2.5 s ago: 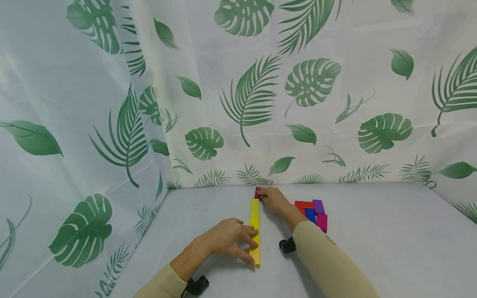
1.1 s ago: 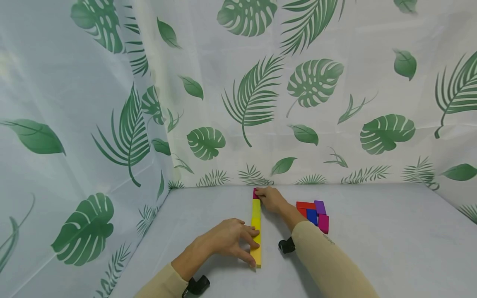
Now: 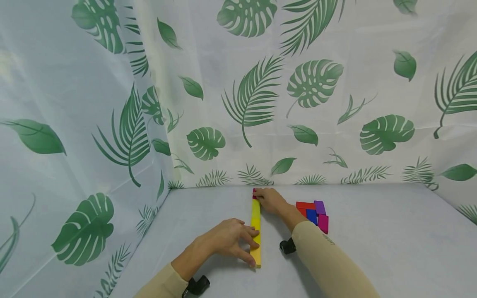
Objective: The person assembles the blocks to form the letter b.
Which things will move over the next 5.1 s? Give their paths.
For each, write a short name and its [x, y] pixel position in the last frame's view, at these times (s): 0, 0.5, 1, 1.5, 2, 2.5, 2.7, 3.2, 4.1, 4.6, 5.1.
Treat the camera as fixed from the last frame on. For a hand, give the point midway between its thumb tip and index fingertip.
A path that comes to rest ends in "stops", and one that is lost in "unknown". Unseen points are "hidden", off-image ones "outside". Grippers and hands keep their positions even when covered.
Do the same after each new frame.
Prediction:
right hand: [262, 196] [262, 197] [263, 193] [265, 190] [265, 188] [267, 190] [269, 190] [276, 190] [293, 185] [296, 186] [299, 190]

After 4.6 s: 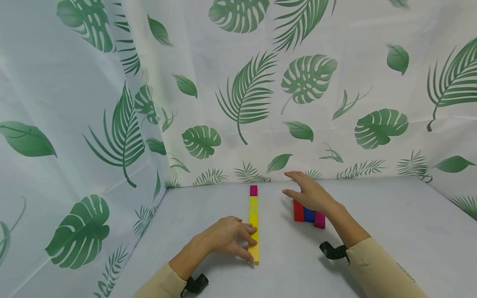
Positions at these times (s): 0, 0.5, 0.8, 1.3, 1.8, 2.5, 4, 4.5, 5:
red block: [302, 201] [302, 201] [302, 201] [302, 201] [302, 201] [301, 200] [296, 193] [291, 192] [281, 194]
right hand: [292, 182] [295, 186] [297, 189] [301, 193] [304, 197] [306, 200] [301, 192] [296, 190] [286, 194]

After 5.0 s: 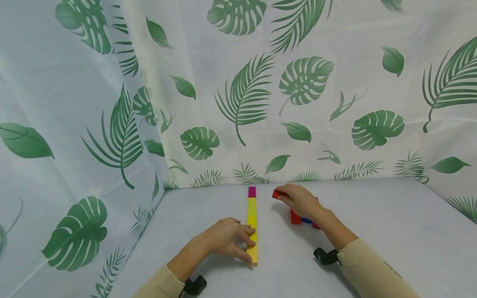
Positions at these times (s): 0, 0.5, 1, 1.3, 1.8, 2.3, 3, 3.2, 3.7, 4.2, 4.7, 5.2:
red block: [279, 195] [272, 201] [267, 208] [267, 212] stops
right hand: [285, 195] [277, 202] [273, 209] [272, 212] stops

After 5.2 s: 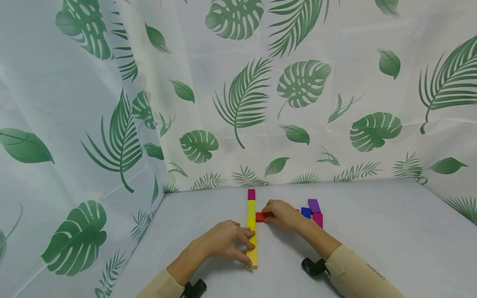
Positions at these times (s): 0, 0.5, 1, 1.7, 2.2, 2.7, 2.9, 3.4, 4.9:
right hand: [271, 217] [270, 214] [275, 207] [283, 203] [293, 202] [295, 203] [295, 204] [296, 208] [297, 218]

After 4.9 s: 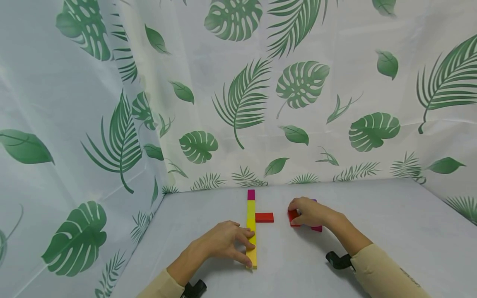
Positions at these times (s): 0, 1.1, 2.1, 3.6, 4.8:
red block: [294, 218] [290, 217] [288, 219] [284, 221] [284, 222]

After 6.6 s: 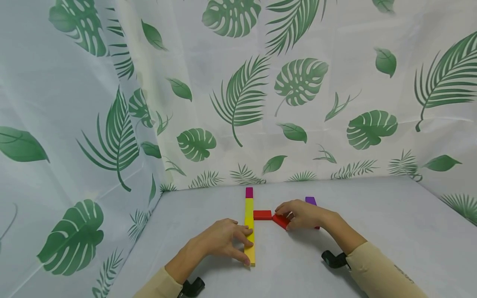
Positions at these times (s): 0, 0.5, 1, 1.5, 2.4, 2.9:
right hand: [287, 222] [287, 222] [290, 215] [296, 205] [306, 206] [306, 206]

